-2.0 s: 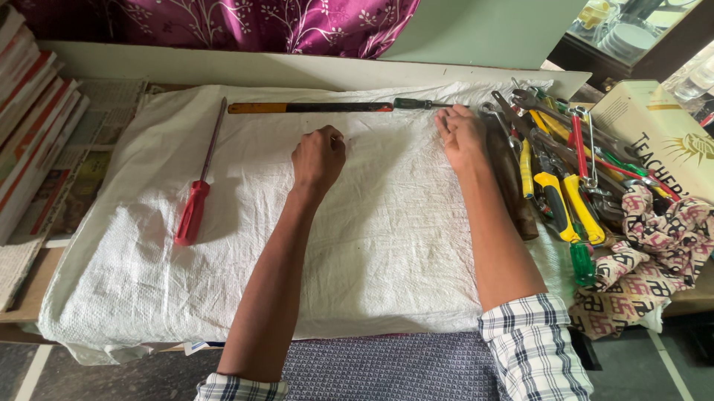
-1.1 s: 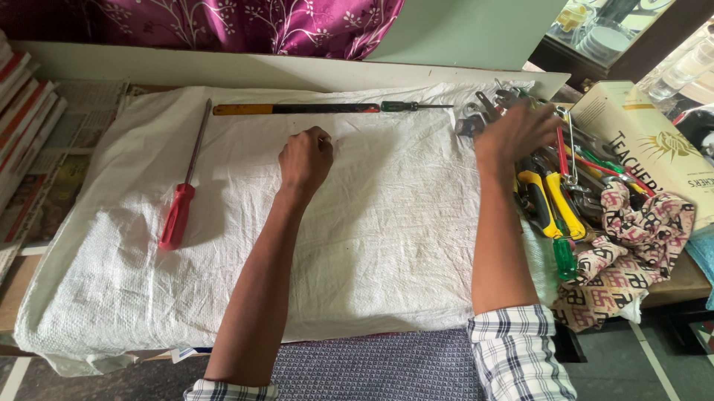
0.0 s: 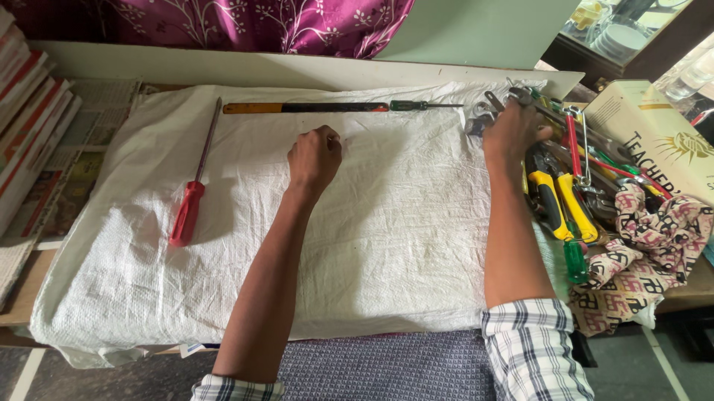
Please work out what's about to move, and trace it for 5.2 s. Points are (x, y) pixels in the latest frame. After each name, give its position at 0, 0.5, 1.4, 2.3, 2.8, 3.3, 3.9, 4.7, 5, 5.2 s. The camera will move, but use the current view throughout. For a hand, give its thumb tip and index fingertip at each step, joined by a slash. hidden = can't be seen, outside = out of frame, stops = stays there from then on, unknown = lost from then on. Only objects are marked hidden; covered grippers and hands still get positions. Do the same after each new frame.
orange and black hacksaw blade: hidden hidden (379, 134) (338, 98) (333, 108) (330, 105) (317, 111) (312, 111) stops
left hand: (334, 142)/(335, 141) (334, 142)/(336, 140) (340, 139)/(335, 136) (303, 117)/(301, 103) (317, 129)/(315, 116) (327, 133)/(311, 114) (330, 133)/(315, 114) (322, 133)/(321, 117) (320, 130)/(315, 115) (320, 129)/(314, 113)
right hand: (495, 124)/(504, 115) (488, 107)/(489, 108) (333, 131)/(334, 119) (410, 111)/(405, 109) (407, 102)/(406, 104) (401, 102)/(401, 105) (389, 107)/(387, 114) (397, 113)/(394, 113) (394, 112)/(390, 111) (390, 114)/(385, 112)

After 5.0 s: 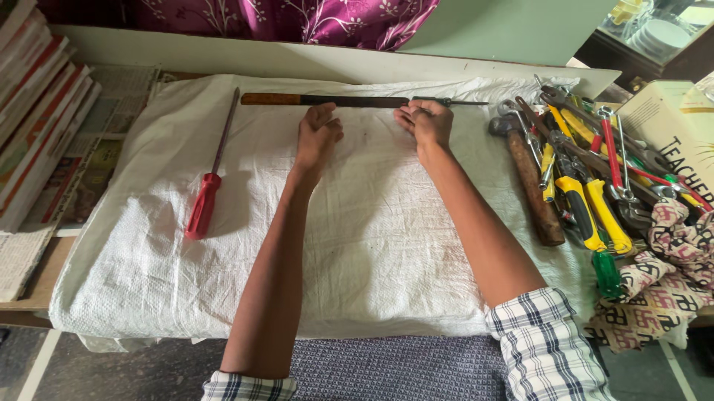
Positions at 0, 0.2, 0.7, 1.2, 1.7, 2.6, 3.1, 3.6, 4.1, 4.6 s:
rusty brown hacksaw blade: hidden hidden hidden hidden hidden (565, 111) (516, 117) (489, 108) (471, 98) (469, 96)
left hand: (335, 123)/(331, 107) (335, 122)/(330, 104) (334, 121)/(328, 104) (357, 134)/(365, 120) (349, 133)/(360, 124) (346, 133)/(358, 126) (347, 132)/(359, 126) (344, 130)/(356, 124) (376, 151)/(390, 117) (412, 160)/(409, 161)
right hand: (413, 106)/(409, 105) (409, 109)/(404, 105) (415, 110)/(408, 106) (526, 86)/(531, 75) (527, 107)/(527, 104) (524, 110)/(522, 105) (469, 84)/(472, 82) (433, 81)/(434, 72) (444, 101)/(468, 93) (530, 61)/(533, 56)

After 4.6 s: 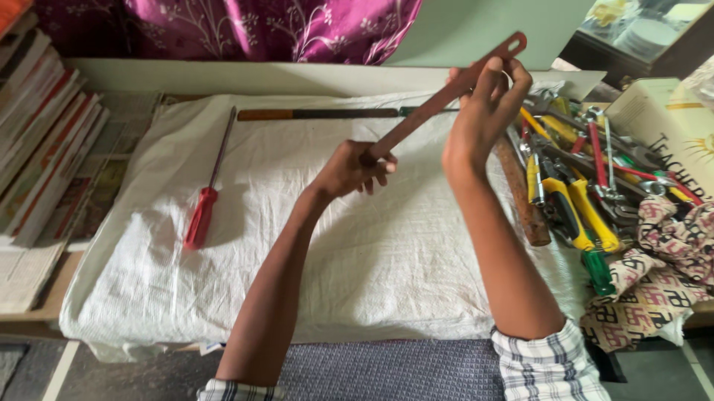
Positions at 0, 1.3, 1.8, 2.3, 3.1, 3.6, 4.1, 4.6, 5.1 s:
rusty brown hacksaw blade: (444, 98) (353, 133) (320, 164) (303, 113) (321, 130) stops
left hand: (394, 162)/(394, 163) (302, 94)/(319, 111) (318, 116)/(319, 125) (283, 99)/(285, 103) (289, 125)/(296, 128) (302, 128)/(299, 142) (302, 130)/(298, 141) (292, 138)/(296, 150) (303, 147)/(302, 150)
right hand: (498, 62)/(502, 57) (347, 137)/(345, 145) (317, 173)/(317, 176) (357, 146)/(361, 132) (384, 137)/(396, 125) (390, 135)/(394, 138) (389, 136)/(391, 135) (389, 139)/(387, 129) (387, 138)/(383, 129)

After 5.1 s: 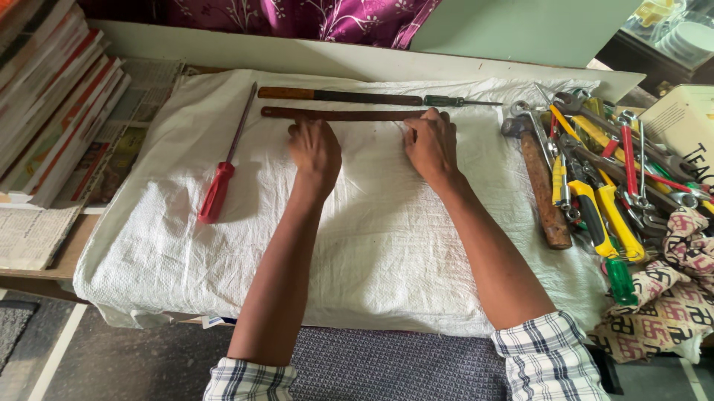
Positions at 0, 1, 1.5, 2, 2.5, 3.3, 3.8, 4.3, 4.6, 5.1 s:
left hand: (323, 135)/(322, 138) (322, 123)/(319, 114) (333, 131)/(331, 122) (334, 131)/(331, 119) stops
right hand: (410, 131)/(406, 121) (410, 130)/(407, 121) (419, 128)/(419, 119) (421, 127)/(421, 113) (422, 128)/(421, 123) (423, 132)/(417, 114) (422, 134)/(415, 120) stops

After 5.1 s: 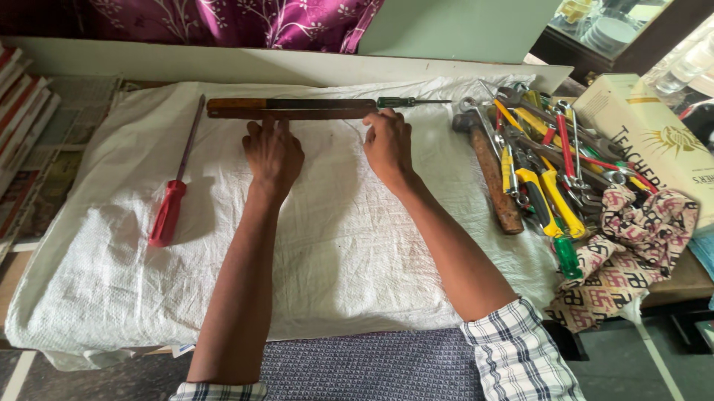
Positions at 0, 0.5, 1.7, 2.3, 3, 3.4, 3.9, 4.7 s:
small tester screwdriver: hidden hidden (430, 146) (406, 152) (332, 155) (230, 136) (207, 133) (199, 153)
left hand: (289, 138)/(284, 124) (291, 139)/(288, 128) (293, 139)/(291, 131) (294, 141)/(292, 131) (324, 167)/(313, 155) (222, 128)/(216, 135) (193, 138)/(191, 138) (283, 138)/(285, 134)
right hand: (374, 131)/(367, 123) (497, 100)/(506, 85) (515, 105)/(515, 106) (395, 145)/(411, 143) (376, 134)/(367, 132) (393, 133)/(384, 128) (391, 133)/(383, 130) (384, 136)/(381, 132)

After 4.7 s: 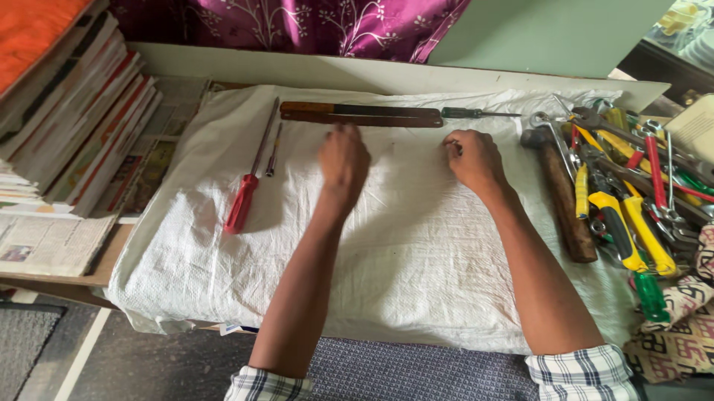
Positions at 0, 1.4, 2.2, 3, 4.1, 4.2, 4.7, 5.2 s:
wooden-handled hammer: (561, 194) (561, 194) (561, 194) (561, 194) (562, 195) (564, 197) (548, 193) (528, 199)
left hand: (350, 142)/(351, 138) (305, 151)/(298, 148) (386, 149)/(389, 148) stops
right hand: (450, 146)/(447, 142) (451, 147)/(448, 145) (555, 136)/(561, 129) (529, 143)/(533, 142) (532, 150)/(554, 147) (523, 151)/(554, 149) (522, 159)/(562, 141) (510, 164)/(527, 158)

